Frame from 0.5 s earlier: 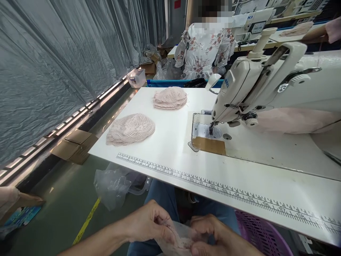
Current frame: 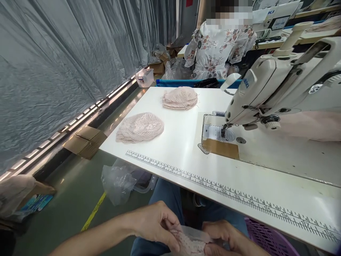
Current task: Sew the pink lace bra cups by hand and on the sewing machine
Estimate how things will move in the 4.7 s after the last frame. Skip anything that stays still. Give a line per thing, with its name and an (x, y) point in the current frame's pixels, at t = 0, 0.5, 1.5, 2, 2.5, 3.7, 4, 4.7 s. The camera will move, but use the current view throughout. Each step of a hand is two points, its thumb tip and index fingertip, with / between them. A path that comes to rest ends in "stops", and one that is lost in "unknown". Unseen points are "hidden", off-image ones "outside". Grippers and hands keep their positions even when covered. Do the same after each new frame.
pink lace bra cup with sheer mesh lining: (189, 242) (187, 242) (187, 242) (183, 241) (175, 198) (184, 235) (184, 234) (185, 239)
left hand: outside/(187, 246) (180, 247)/(177, 240) (181, 247)/(181, 239) (178, 247)/(177, 240) (173, 191)/(167, 194) (184, 233)/(180, 235) (184, 232)/(184, 236) (180, 233)/(181, 235)

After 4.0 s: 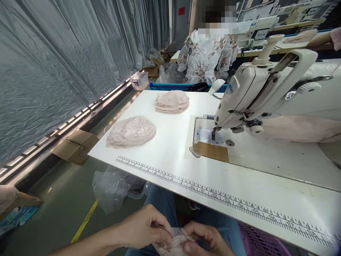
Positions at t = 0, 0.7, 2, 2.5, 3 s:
pink lace bra cup with sheer mesh lining: (175, 242) (176, 248) (180, 249) (176, 250) (183, 252)
left hand: (174, 241)/(175, 245) (171, 242)/(172, 244) (167, 253)/(169, 248) (165, 247)/(170, 251) outside/(179, 255)

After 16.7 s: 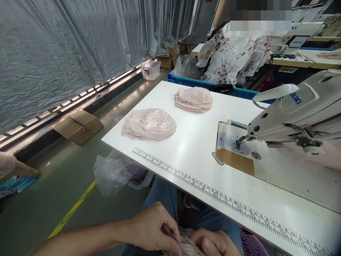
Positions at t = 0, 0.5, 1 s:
pink lace bra cup with sheer mesh lining: (188, 246) (182, 238) (188, 171)
left hand: outside/(183, 252) (180, 250)/(177, 245) (159, 201)/(153, 203)

